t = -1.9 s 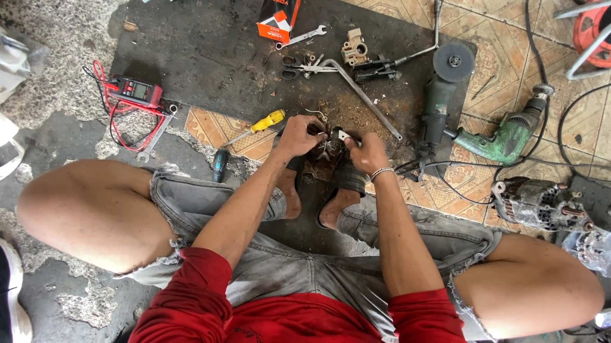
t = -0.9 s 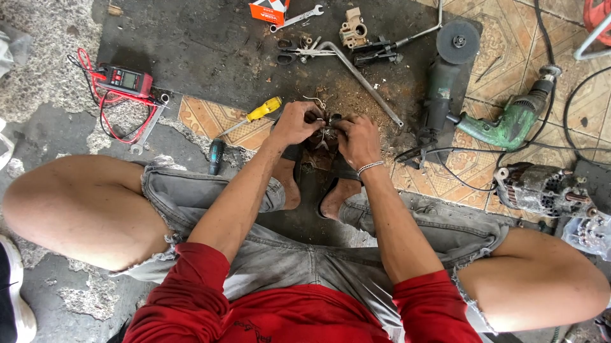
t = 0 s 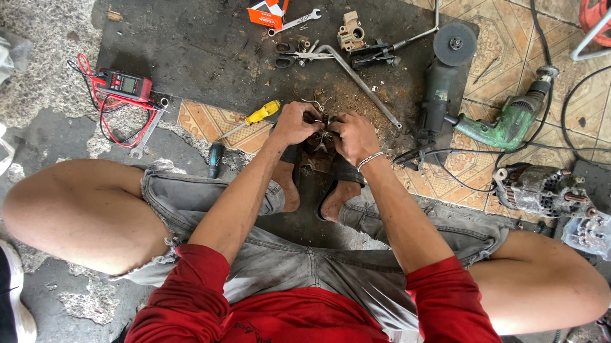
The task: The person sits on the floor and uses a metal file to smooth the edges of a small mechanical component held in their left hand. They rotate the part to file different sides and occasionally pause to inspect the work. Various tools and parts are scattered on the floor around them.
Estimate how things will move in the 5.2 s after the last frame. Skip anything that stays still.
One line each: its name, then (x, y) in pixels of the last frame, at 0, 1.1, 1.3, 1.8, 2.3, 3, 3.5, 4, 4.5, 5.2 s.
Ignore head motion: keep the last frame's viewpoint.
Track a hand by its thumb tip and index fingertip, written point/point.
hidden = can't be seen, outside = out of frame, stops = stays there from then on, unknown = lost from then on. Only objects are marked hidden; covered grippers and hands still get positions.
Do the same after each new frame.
small flat metal file blade: (331, 132) (330, 133) (329, 133) (331, 132) (335, 132) (330, 132) (331, 133) (330, 134) (335, 133) (346, 128)

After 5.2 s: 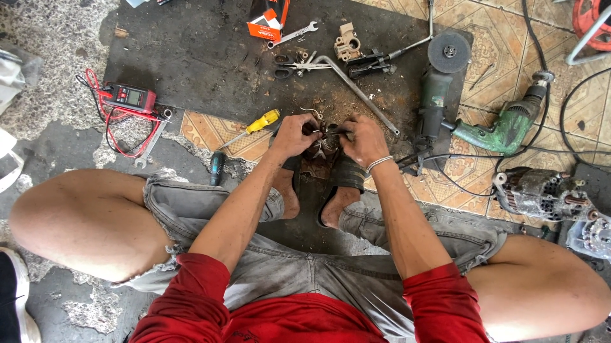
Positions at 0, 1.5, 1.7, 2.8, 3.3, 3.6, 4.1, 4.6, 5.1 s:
small flat metal file blade: (343, 135) (330, 140) (330, 140) (330, 141) (329, 141) (331, 140) (343, 137) stops
right hand: (341, 139)/(340, 134) (330, 145)/(331, 142) (330, 145)/(332, 142) (330, 146)/(331, 142) (330, 146)/(332, 142) (331, 145)/(330, 139) (343, 142)/(342, 137) (337, 146)/(335, 141) (338, 144)/(338, 136)

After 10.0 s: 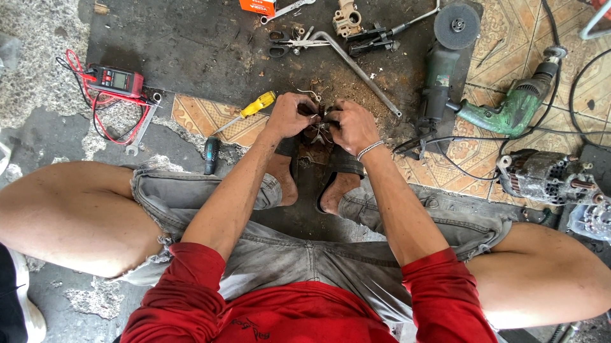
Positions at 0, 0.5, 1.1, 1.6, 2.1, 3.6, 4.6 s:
small flat metal file blade: (332, 123) (330, 124) (329, 125) (333, 122) (330, 124) (342, 121) (327, 138)

